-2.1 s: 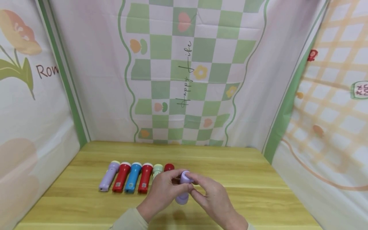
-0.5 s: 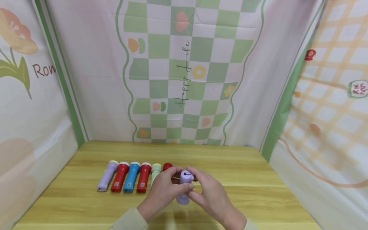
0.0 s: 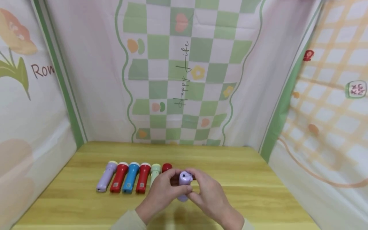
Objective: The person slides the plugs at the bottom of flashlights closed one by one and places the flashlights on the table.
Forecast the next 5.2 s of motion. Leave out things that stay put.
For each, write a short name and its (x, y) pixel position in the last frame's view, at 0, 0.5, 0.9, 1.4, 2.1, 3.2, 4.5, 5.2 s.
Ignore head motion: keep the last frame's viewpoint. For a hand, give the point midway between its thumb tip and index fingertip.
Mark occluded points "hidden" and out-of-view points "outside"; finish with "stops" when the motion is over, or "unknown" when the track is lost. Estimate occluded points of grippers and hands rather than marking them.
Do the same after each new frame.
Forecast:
lavender flashlight with yellow rim: (184, 186) (184, 183) (185, 182) (185, 181) (186, 182) (183, 181) (182, 178) (180, 181)
left hand: (197, 181) (196, 177) (197, 177) (197, 177) (192, 171) (191, 173) (192, 177) (191, 179)
right hand: (192, 182) (191, 181) (191, 181) (192, 180) (192, 181) (190, 185) (202, 171) (201, 173)

